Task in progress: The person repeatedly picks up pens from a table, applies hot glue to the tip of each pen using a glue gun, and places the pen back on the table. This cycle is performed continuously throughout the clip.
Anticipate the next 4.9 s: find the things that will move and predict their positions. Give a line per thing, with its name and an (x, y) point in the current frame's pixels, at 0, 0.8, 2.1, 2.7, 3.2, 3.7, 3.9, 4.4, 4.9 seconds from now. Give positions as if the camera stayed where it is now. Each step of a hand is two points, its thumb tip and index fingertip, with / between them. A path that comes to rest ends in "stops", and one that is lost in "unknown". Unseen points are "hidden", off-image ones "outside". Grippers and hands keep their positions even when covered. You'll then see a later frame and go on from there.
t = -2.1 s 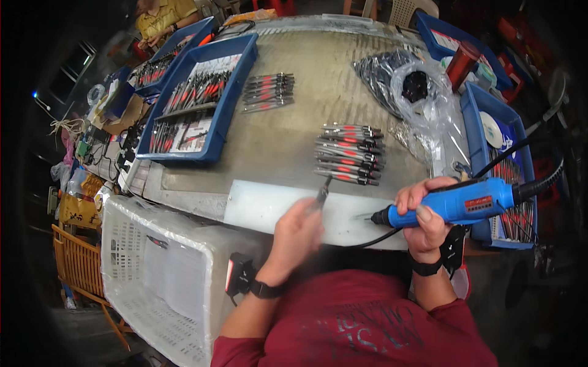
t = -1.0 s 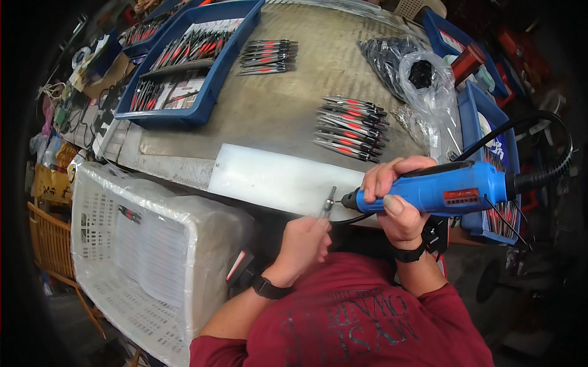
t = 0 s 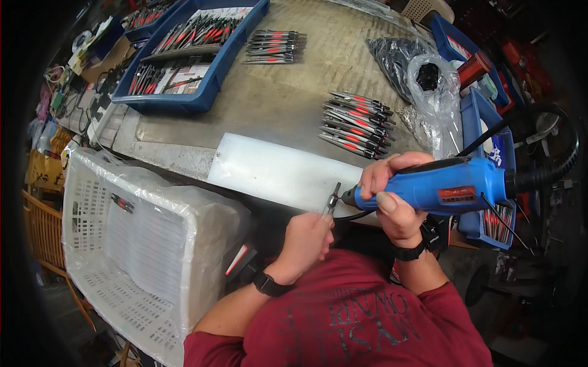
blue electric tool with black cord: (432, 187) (419, 170) (395, 148) (468, 192) (474, 196) (473, 196) (472, 194) (466, 183) (469, 188)
grey and red pen: (330, 206) (333, 205) (332, 207) (328, 164) (355, 131) hidden hidden hidden hidden
grey and red pen: (268, 61) (268, 61) (268, 61) (268, 61) (268, 61) (268, 61) (268, 61) (276, 67) (320, 88)
left hand: (330, 216)/(333, 229) (333, 216)/(335, 229) (333, 216)/(334, 234) (321, 177)/(317, 183) (352, 149)/(357, 142) (354, 145)/(359, 132) (316, 94)/(316, 85) (270, 71)/(269, 64) (309, 102)/(305, 92)
right hand: (373, 199)/(395, 158) (354, 189)/(360, 150) (328, 175)/(340, 144) (426, 193)/(444, 161) (442, 195)/(456, 169) (442, 197)/(451, 171) (441, 195)/(454, 169) (440, 186)/(447, 164) (440, 189)/(451, 163)

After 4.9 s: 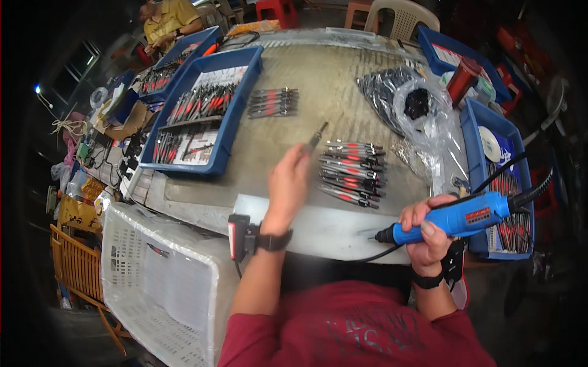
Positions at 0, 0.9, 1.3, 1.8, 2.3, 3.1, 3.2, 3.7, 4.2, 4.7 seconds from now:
blue electric tool with black cord: (455, 218) (434, 235) (415, 238) (409, 240) (410, 238) (402, 232) (402, 233) (396, 226) (374, 214) (437, 236)
grey and red pen: (311, 145) (337, 248) (338, 248) (338, 248) (338, 248) (339, 248) (339, 248) (339, 248) (339, 251) (334, 234)
left hand: (304, 159)/(301, 149) (336, 258)/(339, 267) (338, 258)/(341, 268) (340, 257)/(342, 267) (339, 257)/(342, 269) (341, 255)/(343, 268) (341, 255)/(343, 267) (341, 255)/(344, 268) (341, 256)/(343, 271) (334, 244)/(336, 255)
right hand: (422, 226)/(436, 196) (389, 247)/(410, 205) (368, 253)/(388, 211) (364, 253)/(386, 211) (359, 246)/(367, 217) (346, 247)/(354, 222) (346, 249)/(358, 219) (341, 246)/(352, 212) (325, 235)/(327, 218) (384, 245)/(408, 208)

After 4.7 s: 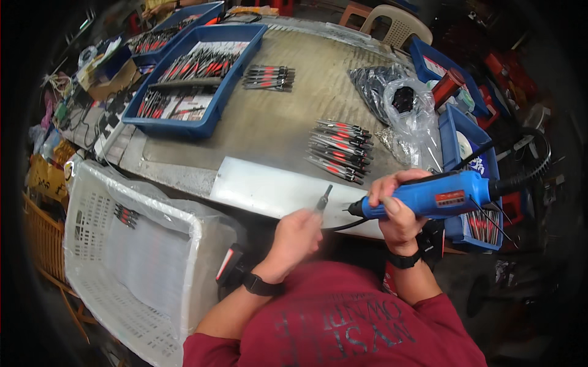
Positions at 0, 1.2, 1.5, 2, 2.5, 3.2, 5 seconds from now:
blue electric tool with black cord: (430, 196) (449, 202) (448, 197) (447, 191) (443, 192) (446, 197) (408, 195)
grey and red pen: (322, 204) (328, 126) hidden hidden hidden hidden hidden
grey and red pen: (266, 88) (266, 88) (266, 88) (272, 92) (272, 93) (315, 163) hidden
left hand: (319, 215)/(320, 226) (322, 141)/(325, 131) (267, 101)/(265, 92) (264, 91)/(264, 87) (268, 96)/(266, 87) (316, 181)/(312, 172) unknown
right hand: (382, 203)/(403, 172) (421, 206)/(432, 183) (423, 203)/(430, 181) (424, 197)/(429, 177) (419, 198)/(425, 179) (415, 200)/(430, 178) (367, 209)/(383, 171)

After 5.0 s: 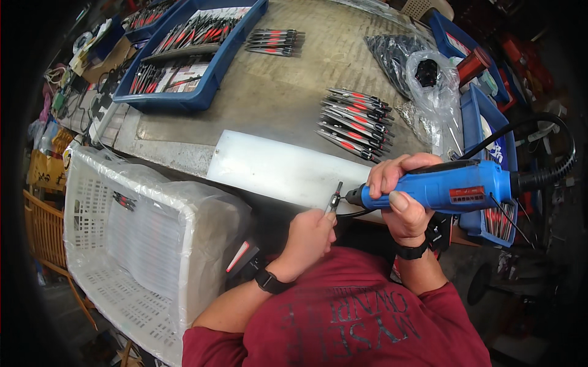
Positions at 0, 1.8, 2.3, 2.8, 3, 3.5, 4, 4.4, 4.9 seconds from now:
blue electric tool with black cord: (439, 188) (423, 174) (391, 156) (456, 189) (471, 198) (475, 201) (473, 196) (473, 192) (470, 186)
grey and red pen: hidden hidden (331, 207) (335, 194) (331, 145) (370, 89) (370, 97) hidden hidden
right hand: (390, 201)/(411, 155) (360, 189)/(374, 152) (328, 182)/(336, 155) (401, 190)/(424, 157) (431, 194)/(451, 167) (443, 205)/(455, 176) (443, 201)/(453, 173) (448, 198)/(456, 173) (447, 191)/(452, 169)

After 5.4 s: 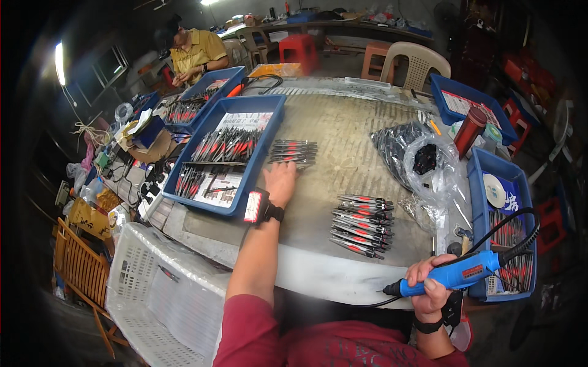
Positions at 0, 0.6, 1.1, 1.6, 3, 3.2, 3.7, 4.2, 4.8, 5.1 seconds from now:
blue electric tool with black cord: (454, 274) (453, 278) (437, 284) (413, 286) (392, 274) (393, 274) (394, 272) (396, 273) (374, 261) (369, 259)
grey and red pen: (294, 166) (340, 271) (340, 291) stops
left hand: (296, 174)/(291, 168) (337, 279)/(340, 278) (338, 300)/(341, 309) (343, 299)/(345, 309) stops
right hand: (429, 282)/(438, 259) (420, 287)/(437, 260) (398, 295)/(418, 261) (373, 298)/(393, 261) (342, 287)/(352, 265) (349, 291)/(355, 266) (350, 287)/(361, 258) (351, 288)/(367, 253) (329, 278)/(332, 259) (328, 281)/(334, 256)

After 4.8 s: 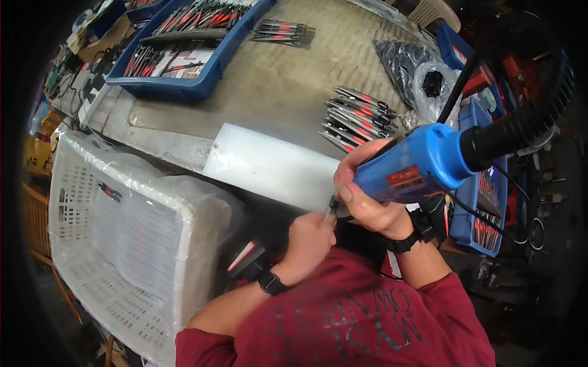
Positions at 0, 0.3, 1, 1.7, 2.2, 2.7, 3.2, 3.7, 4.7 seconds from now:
blue electric tool with black cord: (404, 166) (398, 162) (465, 207) (463, 207) (460, 201) (458, 194) (465, 201) (461, 202) (447, 200)
grey and red pen: (332, 208) (332, 204) (366, 97) (371, 102) hidden hidden hidden hidden hidden
grey and red pen: (276, 41) (276, 41) (276, 41) (276, 41) (276, 41) (286, 47) (340, 130) (330, 203) (331, 204)
left hand: (331, 217)/(331, 234) (331, 214)/(331, 233) (359, 103)/(355, 93) (369, 103)/(366, 99) (280, 47)/(279, 41) (280, 50)/(279, 38) (334, 144)/(331, 141) (322, 219)/(323, 227) (328, 218)/(330, 231)
right hand: (336, 182)/(348, 155) (335, 186)/(350, 151) (430, 208)/(448, 179) (433, 212)/(444, 185) (437, 207)/(444, 182) (435, 200)/(441, 175) (435, 205)/(447, 178) (428, 203)/(445, 171) (404, 211)/(427, 167)

